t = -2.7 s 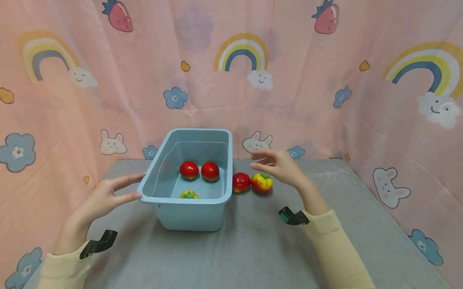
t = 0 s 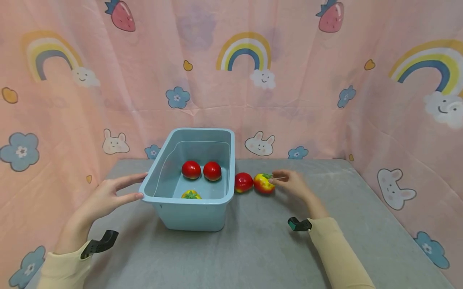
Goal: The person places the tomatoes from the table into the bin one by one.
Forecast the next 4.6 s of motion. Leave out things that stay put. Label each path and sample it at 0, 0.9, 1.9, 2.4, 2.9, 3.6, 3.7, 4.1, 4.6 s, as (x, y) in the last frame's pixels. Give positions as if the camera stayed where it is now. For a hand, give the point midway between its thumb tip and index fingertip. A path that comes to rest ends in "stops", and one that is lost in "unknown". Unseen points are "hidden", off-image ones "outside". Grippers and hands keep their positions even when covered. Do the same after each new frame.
yellow-red tomato with green stem: (264, 184) (264, 185) (265, 184) (267, 185) (271, 182) (272, 181) stops

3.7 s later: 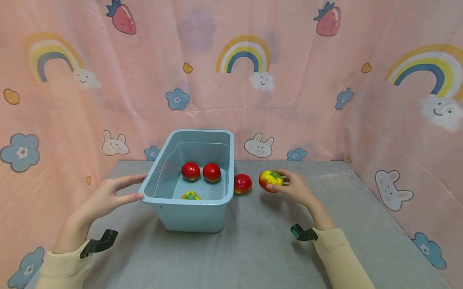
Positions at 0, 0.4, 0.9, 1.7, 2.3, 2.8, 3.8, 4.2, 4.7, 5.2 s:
yellow-red tomato with green stem: (271, 181) (271, 180) (272, 179) (270, 176) (267, 170) (261, 166) (246, 157) (240, 151) (233, 146) (222, 144)
right hand: (276, 178) (277, 177) (278, 176) (275, 173) (271, 167) (267, 164) (252, 155) (246, 149) (239, 144) (229, 142)

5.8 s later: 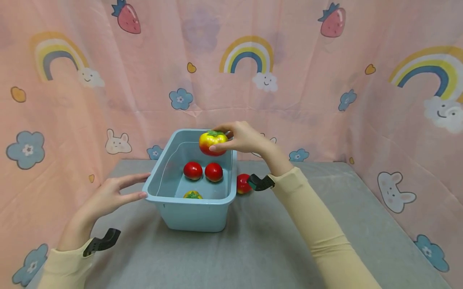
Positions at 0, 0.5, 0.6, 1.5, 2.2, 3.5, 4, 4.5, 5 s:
yellow-red tomato with green stem: (213, 143) (207, 144) (206, 144) (198, 146) (205, 184) stops
right hand: (219, 141) (213, 141) (212, 141) (204, 143) (208, 144) (233, 151) (243, 157) (251, 162) (257, 169)

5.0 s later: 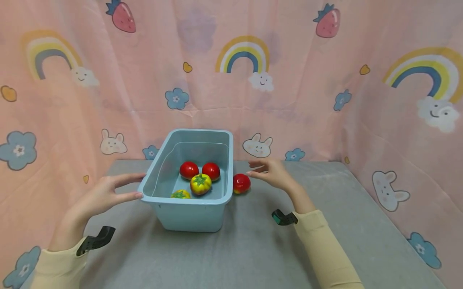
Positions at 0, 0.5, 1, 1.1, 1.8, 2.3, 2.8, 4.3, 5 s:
red tomato with yellow patch: (242, 184) (242, 184) (242, 184) (242, 184) (241, 183) (241, 183) (241, 183) (254, 177) (260, 172)
right hand: (253, 168) (256, 172) (253, 175) (253, 176) (248, 179) (247, 179) (248, 179) (263, 173) (268, 170)

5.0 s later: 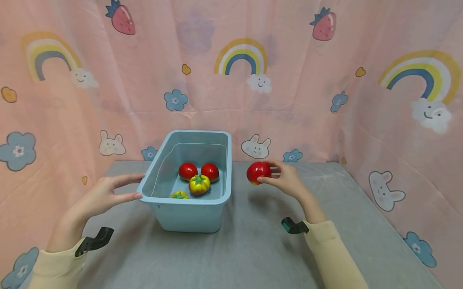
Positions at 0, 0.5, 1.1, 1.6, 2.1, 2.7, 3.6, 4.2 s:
red tomato with yellow patch: (258, 173) (261, 169) (256, 164) (249, 159) (241, 153) (229, 149) (211, 145) (196, 145)
right hand: (266, 170) (269, 167) (266, 162) (259, 157) (251, 151) (238, 146) (221, 142) (206, 141)

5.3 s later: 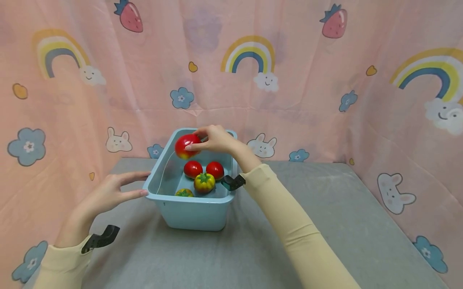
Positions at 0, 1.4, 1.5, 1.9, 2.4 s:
red tomato with yellow patch: (187, 146) (185, 186) stops
right hand: (197, 142) (222, 146) (227, 147) (244, 151) (264, 158)

